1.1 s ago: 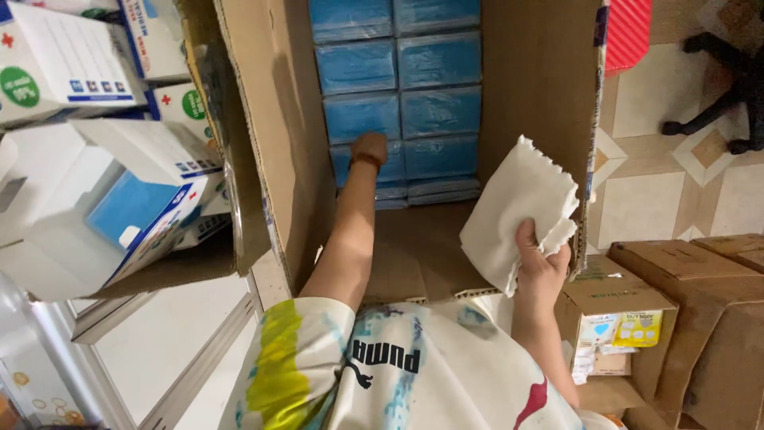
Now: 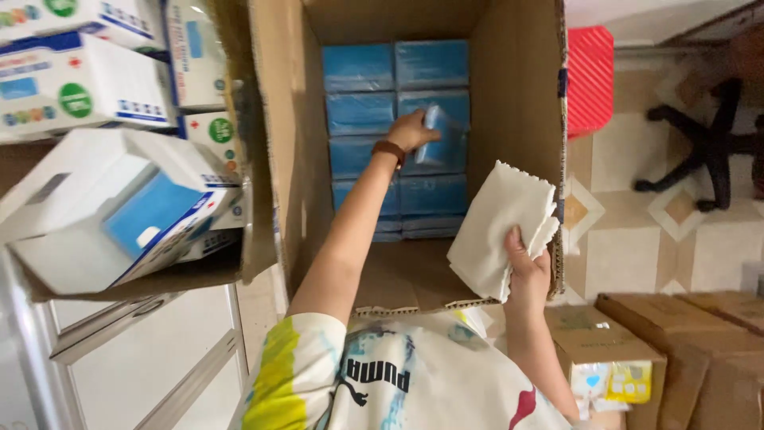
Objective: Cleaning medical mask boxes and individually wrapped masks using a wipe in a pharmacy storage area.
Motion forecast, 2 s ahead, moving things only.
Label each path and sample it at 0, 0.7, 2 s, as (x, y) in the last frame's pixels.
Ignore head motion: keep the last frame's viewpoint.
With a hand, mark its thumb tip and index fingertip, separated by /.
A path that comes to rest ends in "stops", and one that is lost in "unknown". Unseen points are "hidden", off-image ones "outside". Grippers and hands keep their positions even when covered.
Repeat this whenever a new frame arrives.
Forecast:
white cloth wipe: (503, 229) (378, 229) (434, 197)
plastic-wrapped pack of blue masks: (434, 135) (410, 184) (354, 161)
left hand: (440, 134)/(430, 122) (349, 177)/(405, 169) (314, 159)/(359, 135)
right hand: (516, 232)/(516, 217) (381, 264)/(392, 228) (424, 204)/(437, 161)

